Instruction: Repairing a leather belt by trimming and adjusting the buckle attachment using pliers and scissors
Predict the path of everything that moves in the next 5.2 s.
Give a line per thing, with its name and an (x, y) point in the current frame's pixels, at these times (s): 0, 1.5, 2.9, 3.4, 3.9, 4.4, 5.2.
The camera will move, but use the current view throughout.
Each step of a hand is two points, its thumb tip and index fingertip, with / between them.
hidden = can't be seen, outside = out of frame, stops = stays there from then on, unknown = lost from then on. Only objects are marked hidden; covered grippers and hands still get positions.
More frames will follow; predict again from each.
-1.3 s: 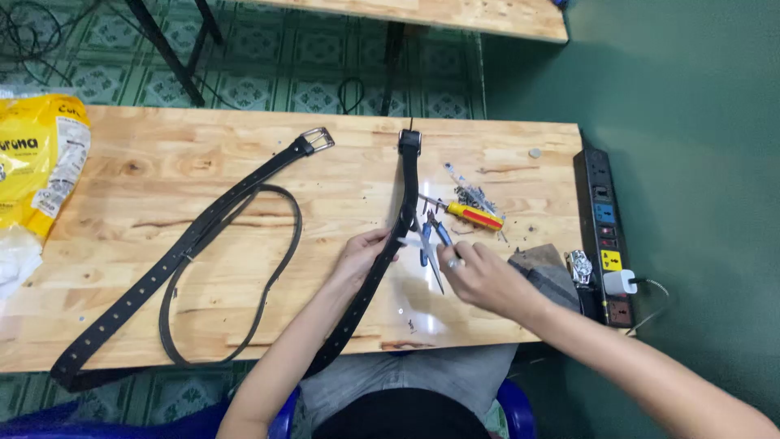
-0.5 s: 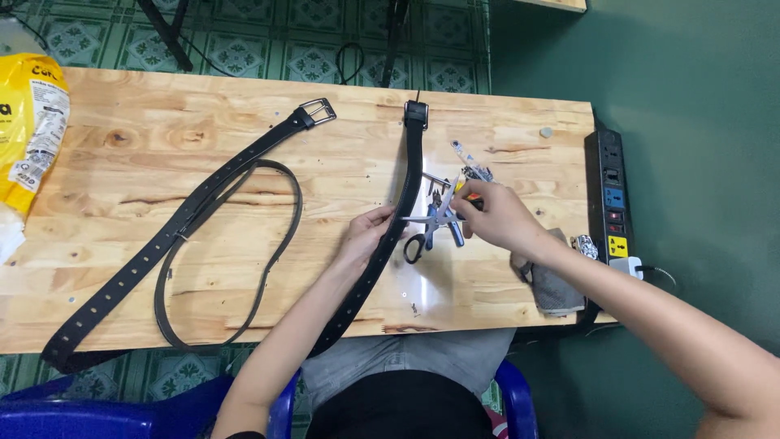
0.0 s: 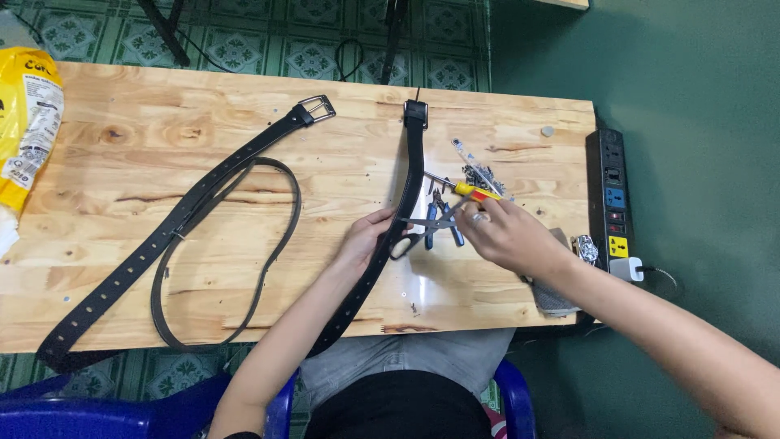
black leather belt with silver buckle: (383, 251) (384, 252) (387, 255) (386, 259) (388, 265) (369, 242) (388, 239)
black-handled scissors: (436, 224) (442, 226) (438, 232) (444, 238) (455, 245) (503, 248) (559, 186)
left hand: (401, 217)/(402, 209) (395, 213)/(399, 205) (399, 215)/(404, 208) (403, 212)/(406, 208) (414, 220)/(413, 208) (374, 192)/(382, 195) (408, 216)/(402, 203)
right hand: (472, 219)/(465, 216) (476, 230)/(468, 221) (478, 240)/(464, 233) (466, 248)/(451, 259) (474, 257)/(476, 277) (526, 272)/(512, 288) (550, 203)/(552, 208)

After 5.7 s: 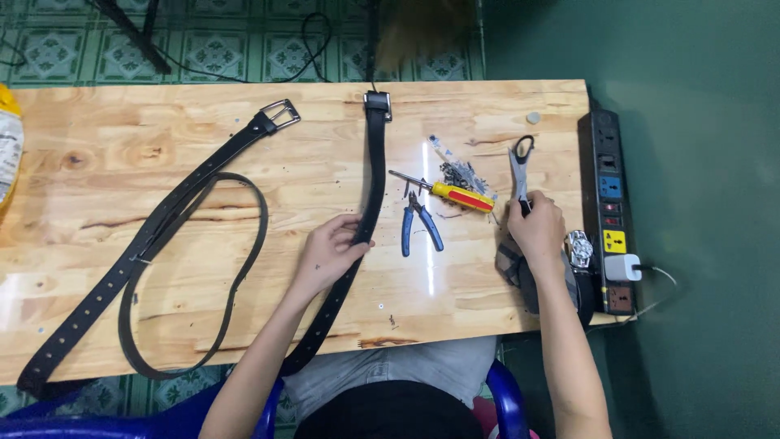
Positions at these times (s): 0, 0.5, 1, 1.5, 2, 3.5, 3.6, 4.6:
black leather belt with silver buckle: (353, 259) (360, 254) (377, 240) (381, 243) (381, 244) (375, 250) (374, 250) (366, 254)
left hand: (370, 249)/(363, 217) (377, 242)/(373, 205) (403, 223)/(402, 187) (399, 219)/(398, 198) (398, 220)/(395, 200) (401, 224)/(403, 218) (403, 223)/(404, 221) (393, 220)/(389, 217)
right hand: (515, 201)/(524, 201) (510, 196)/(525, 180) (418, 201)/(418, 179) (414, 205)/(411, 191) (405, 202)/(405, 190) (418, 198)/(416, 194) (416, 197)/(417, 190) (390, 224)/(387, 201)

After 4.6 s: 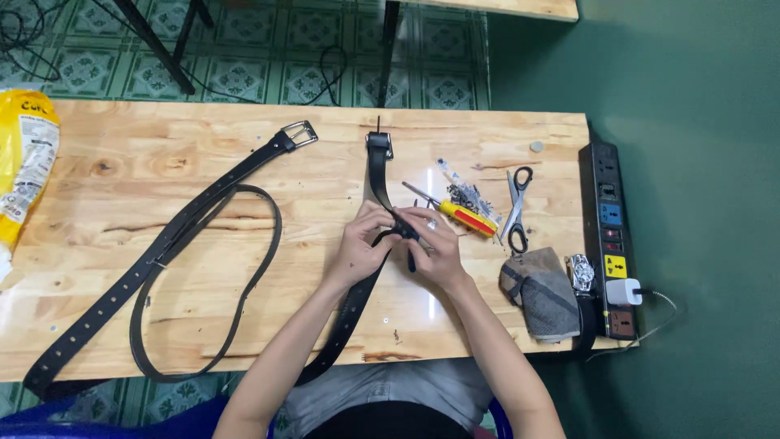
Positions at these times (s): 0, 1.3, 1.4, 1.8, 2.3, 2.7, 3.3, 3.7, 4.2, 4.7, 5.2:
blue-handled cutting pliers: (412, 254) (434, 231) (428, 231) (430, 234) (429, 234) (429, 239) (434, 235) (433, 238) (432, 238) (438, 234) (434, 230)
left hand: (403, 233)/(399, 230) (397, 216)/(391, 212) (396, 217)/(392, 212) (401, 223)/(401, 217) (402, 226)/(402, 219) (403, 229)/(402, 224) (406, 230)/(403, 221) (409, 231)/(407, 224) (408, 231)/(408, 221) (408, 235)/(407, 223) (396, 220)/(389, 201)
right hand: (401, 236)/(399, 213) (441, 245)/(434, 213) (432, 241)/(430, 214) (432, 242)/(429, 217) (429, 242)/(428, 219) (419, 241)/(427, 227) (424, 237)/(434, 218) (425, 240)/(432, 222) (423, 240)/(434, 225) (426, 235)/(438, 218) (426, 232)/(437, 213)

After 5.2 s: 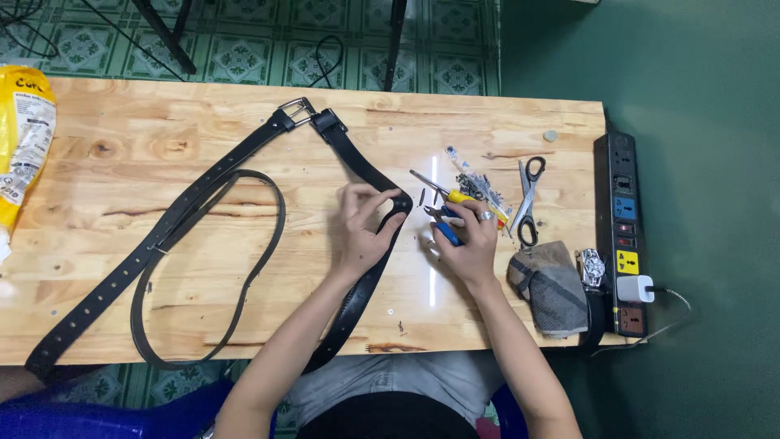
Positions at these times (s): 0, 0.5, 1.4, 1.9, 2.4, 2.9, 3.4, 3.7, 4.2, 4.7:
black leather belt with silver buckle: (381, 259) (370, 257) (378, 244) (374, 251) (369, 263) (374, 251) (380, 237) (383, 235) (391, 242) (342, 247)
blue-handled cutting pliers: (444, 222) (433, 225) (424, 229) (423, 228) (423, 229) (426, 229) (423, 228) (425, 230) (435, 232) (435, 232)
left hand: (404, 211)/(397, 191) (385, 215)/(389, 195) (391, 202)/(389, 188) (385, 197)/(380, 187) (384, 199)/(370, 199) (380, 194)/(407, 207) (391, 196)/(393, 202) (394, 200)/(388, 212) (397, 217)/(389, 207) (321, 338)/(315, 321)
right hand: (435, 223)/(447, 204) (427, 232)/(434, 211) (412, 238)/(416, 220) (411, 237)/(416, 220) (413, 237)/(418, 216) (414, 238)/(420, 220) (414, 239)/(417, 224) (414, 237)/(415, 226) (408, 192)/(406, 196) (367, 179)/(365, 180)

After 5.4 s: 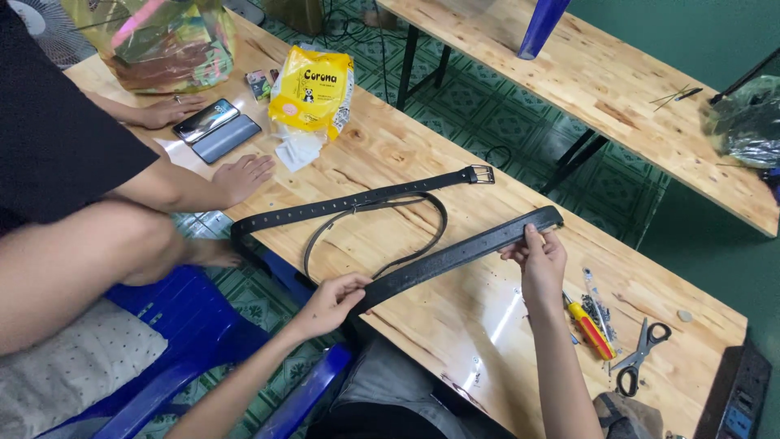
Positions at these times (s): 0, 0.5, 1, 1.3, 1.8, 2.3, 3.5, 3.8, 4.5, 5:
black leather belt with silver buckle: (433, 263) (483, 291) (495, 298) (497, 302) (521, 308) (511, 305) (505, 290) (502, 295) stops
black-handled scissors: (640, 356) (640, 356) (640, 356) (640, 356) (640, 356) (640, 356) (648, 360) (665, 358) (616, 332) (599, 328)
left hand: (364, 291)/(378, 287) (386, 344)/(380, 341) (522, 300)/(526, 270) (523, 298)/(523, 288) (554, 306)/(548, 299) (554, 298)/(543, 292) (524, 263)/(527, 275) (513, 266)/(524, 276) (524, 277)/(520, 282) (515, 268)/(520, 283)
right hand: (530, 228)/(526, 227) (535, 252)/(531, 250) (536, 291)/(545, 275) (544, 290)/(574, 289) (563, 301)/(567, 279) (557, 293)/(554, 274) (637, 360)/(652, 371) (663, 366)/(670, 370) (616, 337)/(617, 327) (596, 335)/(599, 330)

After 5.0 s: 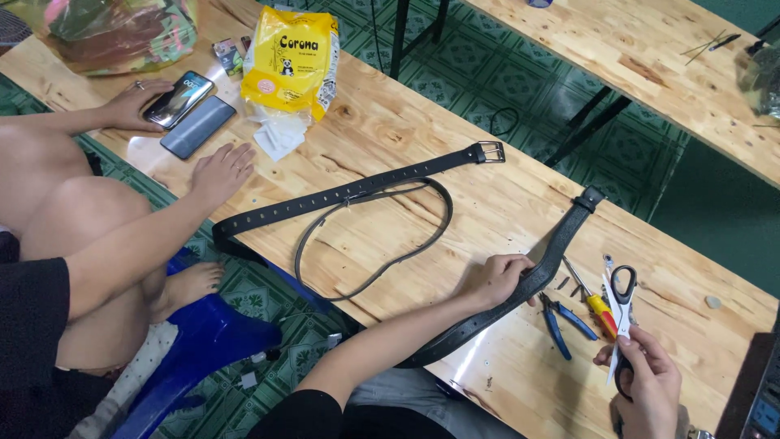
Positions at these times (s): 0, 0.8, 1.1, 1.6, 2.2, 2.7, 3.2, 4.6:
black-handled scissors: (623, 327) (592, 325) (588, 324) (586, 325) (589, 323) (589, 319) (590, 321) (576, 318)
left hand: (530, 263)/(535, 280) (549, 291)/(554, 289) (552, 290)/(558, 284) (554, 294)/(562, 284) (558, 295)/(564, 284) (559, 293)/(564, 281) (557, 294)/(563, 282) (548, 290)/(550, 283)
right hand: (621, 335)/(623, 329) (591, 352)/(592, 337) (586, 352)/(585, 335) stops

